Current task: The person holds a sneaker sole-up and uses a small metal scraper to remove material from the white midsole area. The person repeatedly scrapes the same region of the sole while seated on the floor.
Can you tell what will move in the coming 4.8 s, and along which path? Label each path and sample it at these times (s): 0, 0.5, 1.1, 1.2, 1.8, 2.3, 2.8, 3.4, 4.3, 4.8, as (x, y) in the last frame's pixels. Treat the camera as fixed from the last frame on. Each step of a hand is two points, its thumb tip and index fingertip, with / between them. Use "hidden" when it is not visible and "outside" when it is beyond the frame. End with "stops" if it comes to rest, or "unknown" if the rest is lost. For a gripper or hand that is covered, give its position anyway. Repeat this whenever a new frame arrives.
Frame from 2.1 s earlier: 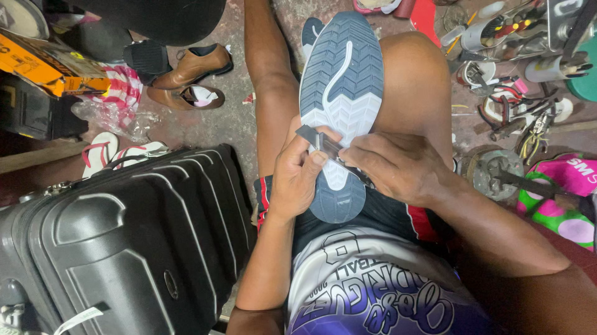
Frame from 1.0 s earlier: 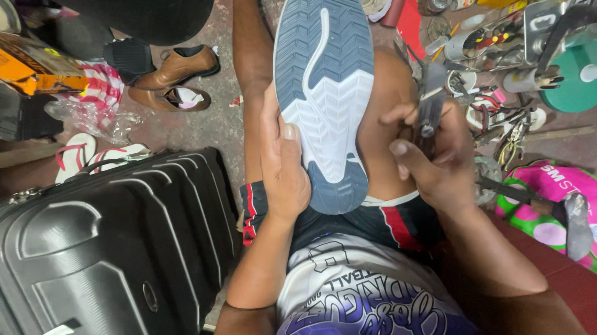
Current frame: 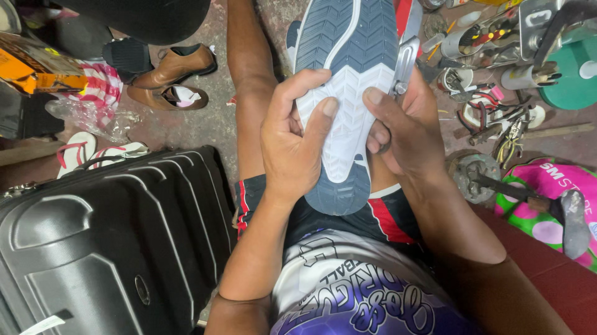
blue and white sneaker sole: (343, 104) (332, 94) (333, 98) (338, 99) (345, 115) stops
metal utility knife: (406, 63) (395, 132) (376, 144) (383, 146) (364, 159) (367, 160) (361, 163) (362, 158) (357, 158) (361, 155)
left hand: (332, 108)/(320, 82) (317, 96)/(310, 73) (318, 92)/(316, 74) (323, 93)/(320, 74) (333, 106)/(335, 84) (336, 103)/(335, 85) (329, 108)/(331, 85) (317, 104)/(329, 81) (312, 100)/(329, 85) (315, 98)/(329, 82)
right hand: (372, 94)/(372, 60) (391, 138)/(392, 137) (378, 155)/(379, 142) (377, 151)/(375, 135) (373, 173)/(369, 151) (377, 177)/(371, 152) (367, 188)/(371, 158) (371, 182)/(372, 152) (364, 183)/(364, 152) (369, 177)/(368, 149)

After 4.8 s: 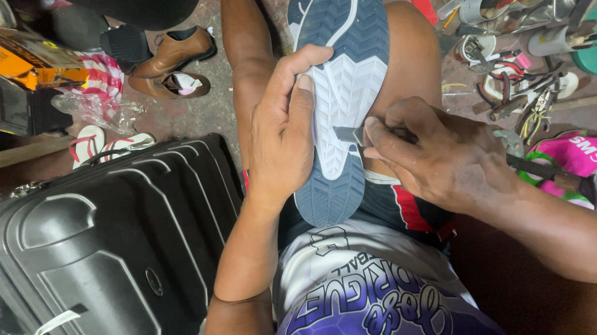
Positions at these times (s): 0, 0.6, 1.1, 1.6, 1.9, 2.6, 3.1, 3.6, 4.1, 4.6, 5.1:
blue and white sneaker sole: (342, 94) (344, 95) (344, 95) (344, 93) (344, 94) (346, 93) (347, 83) (352, 72) (393, 62) (386, 65) (394, 67)
metal utility knife: (364, 137) (366, 139) (362, 139) (362, 135) (363, 134) (365, 127) (368, 126) (453, 103) (465, 60) (455, 66) (466, 65)
left hand: (307, 77)/(323, 57) (308, 78)/(324, 59) (308, 79)/(326, 58) (307, 80)/(321, 52) (307, 80)/(322, 51) (310, 84)/(324, 61) (309, 78)/(320, 53) (306, 78)/(322, 49) (374, 99)/(367, 78) (377, 100)/(369, 90) (369, 104)/(362, 94)
right hand: (373, 160)/(371, 130) (375, 163)/(376, 129) (371, 167)/(370, 131) (371, 163)/(370, 128) (372, 159)/(372, 125) (378, 149)/(364, 123) (372, 154)/(375, 117) (422, 122)/(423, 84) (411, 71)/(412, 64) (404, 73)/(407, 75) (412, 73)/(414, 83)

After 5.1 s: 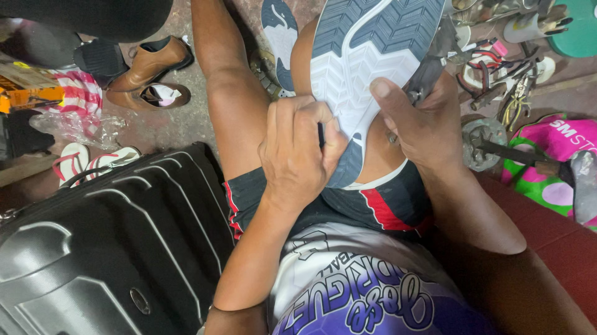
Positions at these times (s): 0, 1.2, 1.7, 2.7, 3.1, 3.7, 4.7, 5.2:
blue and white sneaker sole: (358, 77) (334, 65) (338, 60) (342, 57) stops
metal utility knife: (429, 73) (378, 112) (371, 108) (369, 110) (361, 105) stops
left hand: (336, 115)/(326, 108) (324, 111)/(314, 108) (331, 109)/(320, 104) (328, 110)/(319, 101) (332, 108)/(324, 101) (331, 110)/(323, 101) (330, 111)/(326, 104) (330, 110)/(328, 105)
right hand: (377, 82)/(381, 91) (372, 123)/(387, 103) (370, 118)/(388, 103) (370, 123)/(374, 96) (370, 127)/(371, 98) (371, 126)/(374, 91) (371, 128)/(375, 94) (371, 122)/(368, 99)

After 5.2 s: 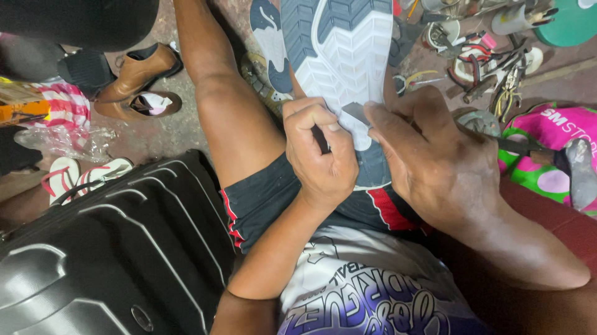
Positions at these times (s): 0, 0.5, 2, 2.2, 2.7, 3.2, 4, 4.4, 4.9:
blue and white sneaker sole: (344, 61) (345, 60) (313, 107) (307, 122) (273, 131) (254, 139) (247, 116) (246, 102) (277, 83)
metal utility knife: (365, 115) (368, 113) (376, 120) (359, 146) (332, 148) (299, 168) (291, 151) (359, 130) (322, 120)
left hand: (331, 118)/(328, 113) (329, 118)/(324, 109) (289, 155)/(246, 108) (273, 159)/(246, 115) (231, 175)/(215, 123) (219, 177)/(179, 125) (207, 138)/(193, 92) (218, 117)/(194, 78) (257, 101)/(233, 71)
right hand: (375, 130)/(371, 107) (374, 134)/(378, 103) (335, 156)/(348, 125) (327, 174)/(315, 119) (305, 175)/(283, 113) (258, 187)/(247, 120) (259, 168)/(242, 95) (358, 96)/(327, 117) (305, 124)/(315, 108)

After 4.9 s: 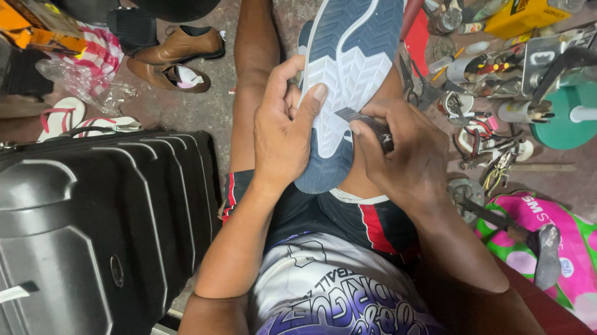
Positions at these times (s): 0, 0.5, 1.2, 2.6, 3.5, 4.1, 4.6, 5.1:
blue and white sneaker sole: (343, 84) (347, 82) (349, 83) (353, 82) (358, 84) stops
metal utility knife: (370, 126) (368, 125) (368, 133) (371, 132) (373, 138) (377, 141) (381, 133) (379, 135)
left hand: (322, 92)/(309, 62) (326, 91)/(311, 62) (326, 87)/(313, 60) (329, 90)/(317, 63) (333, 90)/(321, 64) (337, 89)/(325, 61) stops
right hand: (354, 125)/(369, 114) (353, 125)/(364, 113) (352, 133)/(365, 123) (357, 131)/(371, 120) (359, 136)/(370, 126) (360, 141)/(372, 127) (364, 135)/(380, 119) (361, 134)/(376, 124)

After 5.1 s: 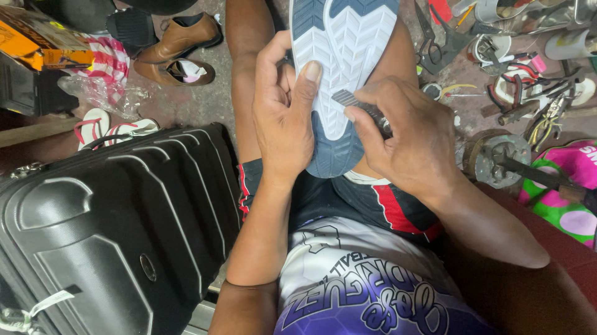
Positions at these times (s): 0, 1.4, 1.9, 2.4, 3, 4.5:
blue and white sneaker sole: (340, 57) (319, 54) (310, 57) (292, 67) (283, 89) (279, 42)
metal utility knife: (368, 110) (406, 110) (360, 87) (349, 93) (361, 85) (445, 83)
left hand: (315, 68)/(299, 39) (283, 81)/(267, 41) (276, 101)/(256, 52) (253, 115)/(244, 61) (273, 147)/(244, 100) (287, 96)/(268, 74)
right hand: (349, 112)/(362, 98) (372, 111)/(371, 67) (325, 105)/(315, 27) (317, 116)/(301, 72) (317, 155)/(302, 76) (439, 87)/(434, 80)

